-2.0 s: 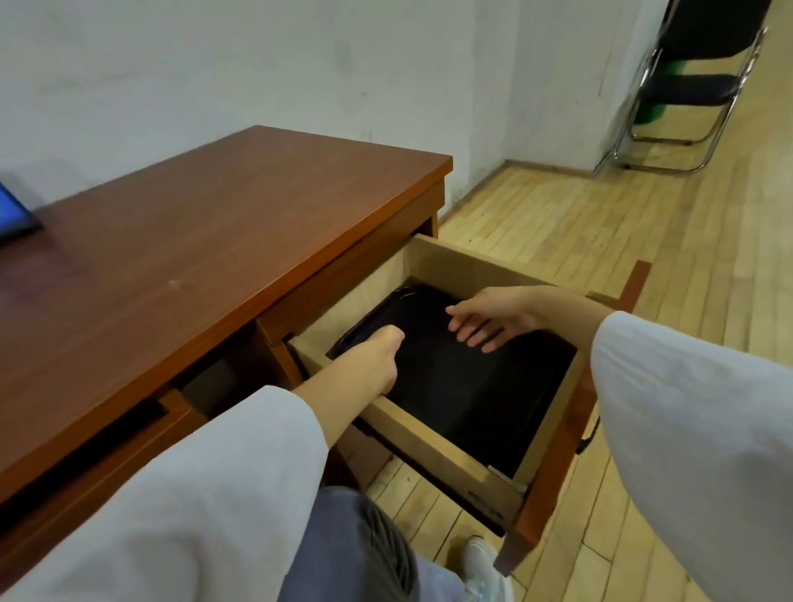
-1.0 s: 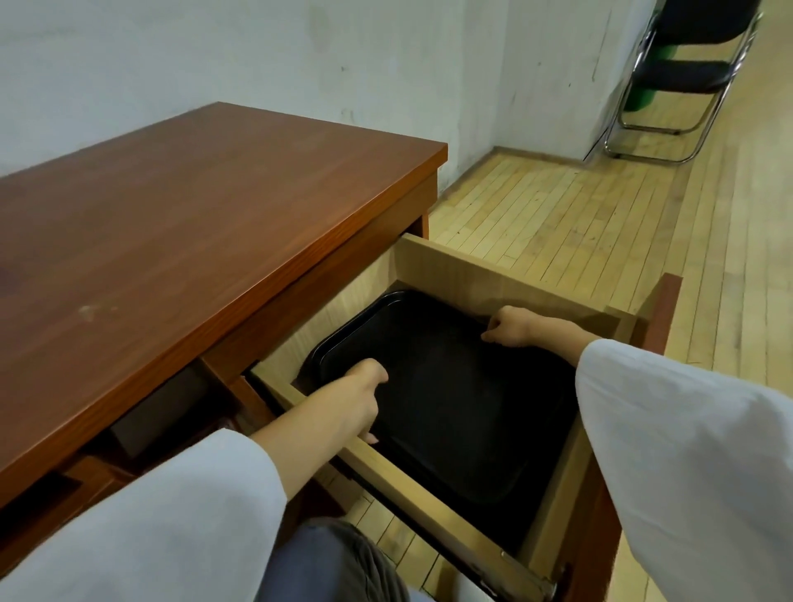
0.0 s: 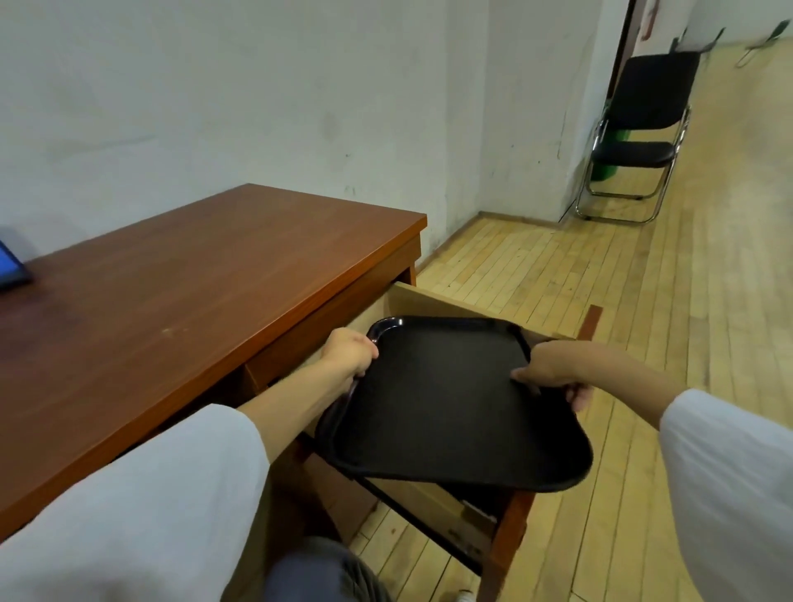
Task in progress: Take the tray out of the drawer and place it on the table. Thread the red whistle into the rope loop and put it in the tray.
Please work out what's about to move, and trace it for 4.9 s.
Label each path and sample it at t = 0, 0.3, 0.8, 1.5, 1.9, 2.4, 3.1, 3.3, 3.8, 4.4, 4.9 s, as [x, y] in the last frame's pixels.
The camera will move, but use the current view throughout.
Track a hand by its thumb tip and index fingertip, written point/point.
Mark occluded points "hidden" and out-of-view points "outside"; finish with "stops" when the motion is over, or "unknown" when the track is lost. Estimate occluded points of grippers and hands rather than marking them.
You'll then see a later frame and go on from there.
black plastic tray: [451, 403] [457, 373] [184, 344] [81, 358] [78, 360] [97, 340] stops
left hand: [359, 356]/[381, 357] [343, 320]/[376, 315] [9, 365]/[37, 319] outside outside outside outside outside outside outside outside
right hand: [513, 369]/[546, 388] [530, 340]/[570, 369] [223, 300]/[277, 275] [117, 306]/[155, 280] [82, 322]/[72, 285] outside outside outside outside outside outside

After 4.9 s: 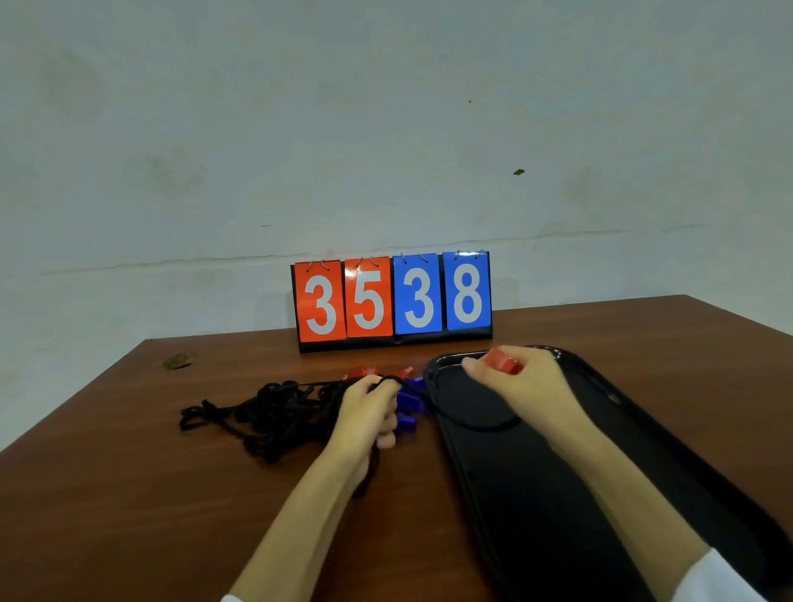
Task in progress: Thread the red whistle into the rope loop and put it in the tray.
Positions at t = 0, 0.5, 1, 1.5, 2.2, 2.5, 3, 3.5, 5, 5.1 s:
red whistle with black cord: [501, 361] [511, 358] [492, 365] [471, 365] [504, 337] [469, 340] [452, 405] [451, 370] [430, 412] [435, 387]
left hand: [401, 385]/[403, 392] [370, 402]/[390, 387] [493, 423]/[491, 374] [459, 381]/[473, 385] [434, 400]/[440, 407] [489, 416]/[484, 375] [435, 388]/[448, 385] [435, 383]/[446, 394] [437, 383]/[426, 423] [434, 378]/[433, 419]
right hand: [460, 360]/[473, 379] [486, 357]/[489, 375] [468, 340]/[451, 354] [448, 357]/[440, 374] [504, 352]/[495, 337] [466, 358]/[454, 343] [468, 408]/[449, 394] [459, 388]/[451, 388] [451, 426]/[443, 424] [455, 408]/[447, 404]

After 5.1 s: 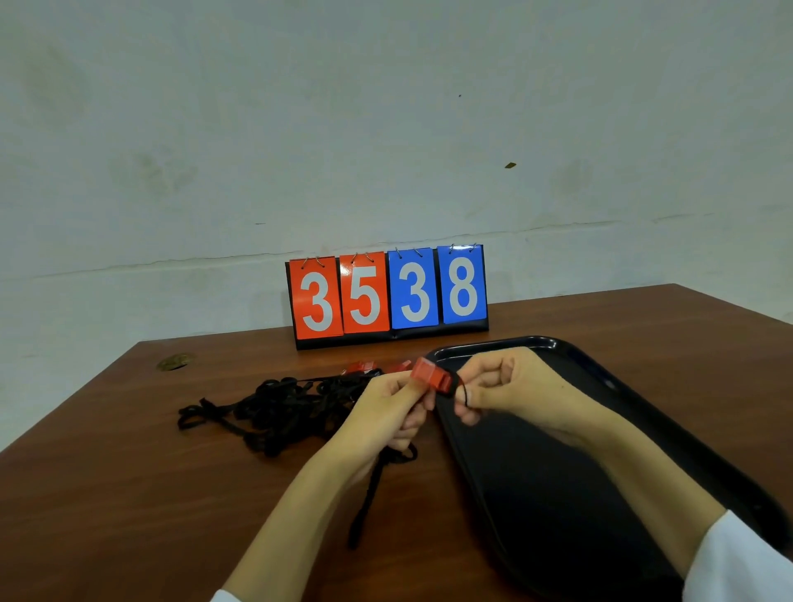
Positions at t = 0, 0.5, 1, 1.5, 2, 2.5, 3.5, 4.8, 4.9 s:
red whistle with black cord: [435, 376] [465, 339] [457, 386] [429, 440] [445, 350] [451, 353] [412, 441] [456, 366] [456, 374]
left hand: [434, 367]/[433, 407] [445, 384]/[452, 402] [456, 387]/[462, 409] [435, 384]/[424, 410] [432, 369]/[442, 403] [460, 396]/[462, 429] [430, 367]/[424, 395] [443, 382]/[446, 408] [441, 385]/[443, 401]
right hand: [455, 395]/[447, 392] [480, 355]/[479, 346] [469, 393]/[463, 383] [454, 443]/[446, 442] [459, 376]/[453, 370] [464, 368]/[464, 359] [436, 440]/[427, 433] [473, 377]/[470, 367] [472, 382]/[469, 372]

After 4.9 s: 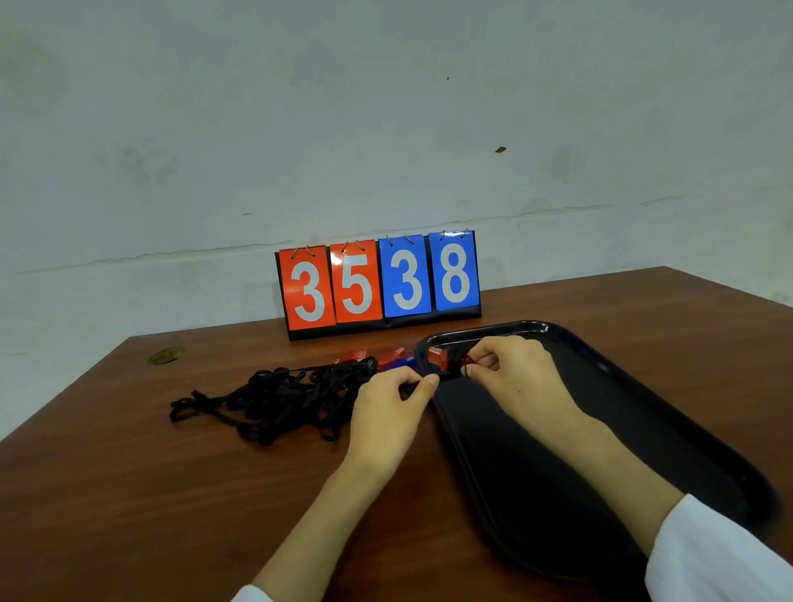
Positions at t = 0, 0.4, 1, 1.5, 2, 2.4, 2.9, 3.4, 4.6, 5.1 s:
red whistle with black cord: [449, 359] [437, 388] [420, 389] [420, 390] [423, 409] [416, 424] [412, 426] [408, 422] [412, 426] [412, 418]
left hand: [434, 369]/[436, 386] [439, 369]/[431, 379] [414, 362]/[419, 369] [411, 366]/[416, 355] [425, 381]/[430, 390] [415, 407]/[419, 415] [404, 406]/[411, 406] [395, 408]/[405, 420] [403, 413]/[412, 409] [412, 381]/[420, 390]
right hand: [464, 366]/[461, 356] [448, 395]/[442, 386] [436, 396]/[425, 381] [436, 400]/[426, 381] [429, 401]/[419, 390] [419, 416]/[412, 408] [430, 435]/[417, 425] [423, 418]/[414, 409] [426, 429]/[419, 419] [423, 417]/[413, 411]

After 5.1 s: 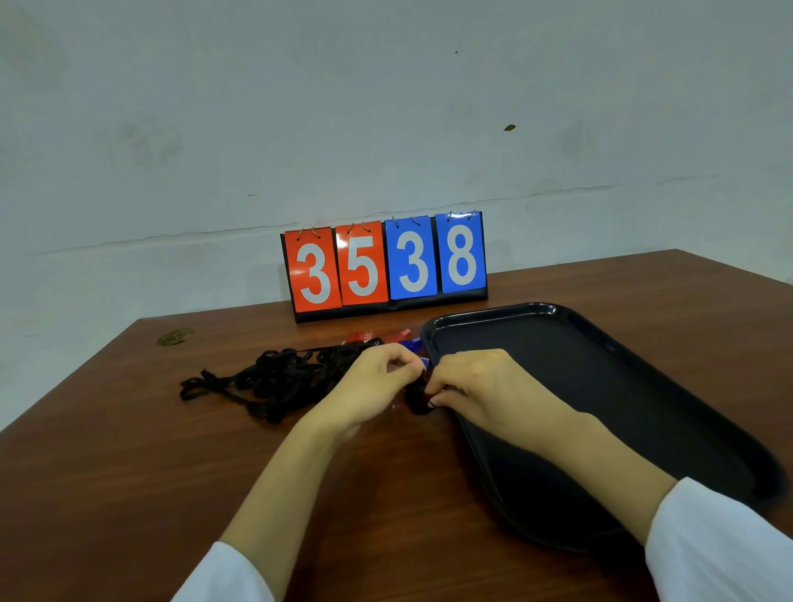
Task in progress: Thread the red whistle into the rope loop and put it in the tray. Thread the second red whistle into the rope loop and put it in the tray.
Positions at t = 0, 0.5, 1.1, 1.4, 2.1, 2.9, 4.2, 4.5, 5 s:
red whistle with black cord: [419, 396] [423, 377] [454, 326] [468, 330] [470, 338] stops
red whistle with black cord: [361, 338] [361, 338] [361, 338] [361, 338] [361, 338] [404, 315] [557, 288] [525, 292] [454, 322]
left hand: [419, 361]/[426, 370] [428, 355]/[436, 362] [385, 344]/[407, 372] [384, 350]/[405, 373] [387, 367]/[406, 376] [375, 321]/[399, 328] [303, 336]/[314, 355] [308, 315]/[329, 355] [414, 346]/[420, 333]
right hand: [430, 396]/[420, 390] [438, 375]/[428, 360] [447, 335]/[453, 315] [457, 338]/[472, 319] [350, 315]/[363, 326] [392, 328]/[389, 301] [518, 279]/[514, 301] [502, 269]/[497, 285] [415, 337]/[426, 336]

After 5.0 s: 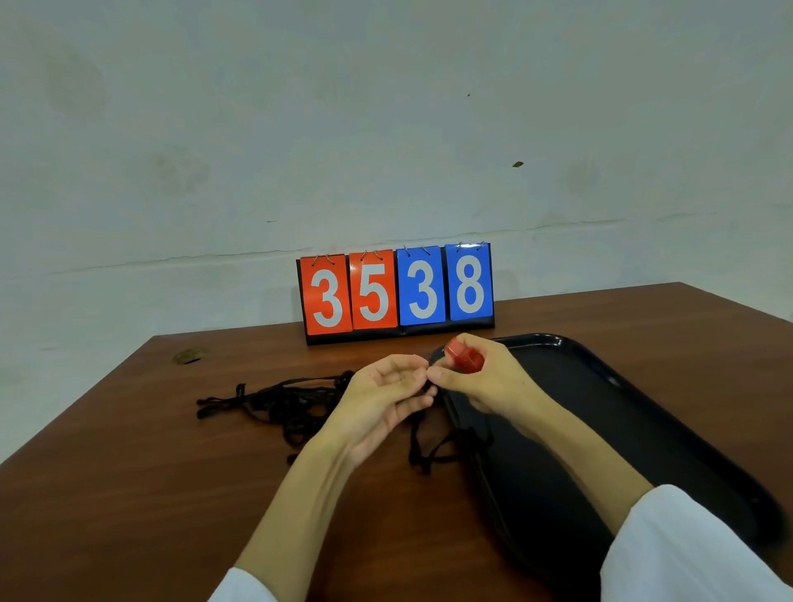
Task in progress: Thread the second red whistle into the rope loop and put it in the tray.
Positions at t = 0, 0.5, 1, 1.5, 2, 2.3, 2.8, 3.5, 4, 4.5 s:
red whistle with black cord: [465, 356] [451, 378] [460, 368] [455, 376] [460, 369] [479, 357] [463, 364] [501, 331] [453, 355] [501, 319]
left hand: [426, 379]/[432, 365] [398, 389]/[407, 377] [419, 375]/[422, 367] [424, 411]/[435, 404] [426, 377]/[435, 383] [407, 385]/[406, 382] [416, 365]/[414, 383] [348, 360]/[324, 343] [449, 369]/[459, 394] [454, 387]/[467, 397]
right hand: [427, 370]/[438, 368] [427, 387]/[424, 384] [432, 377]/[438, 389] [430, 390]/[423, 390] [432, 370]/[437, 381] [456, 353]/[456, 363] [439, 364]/[441, 377] [476, 314]/[474, 332] [443, 335]/[424, 351] [494, 310]/[493, 306]

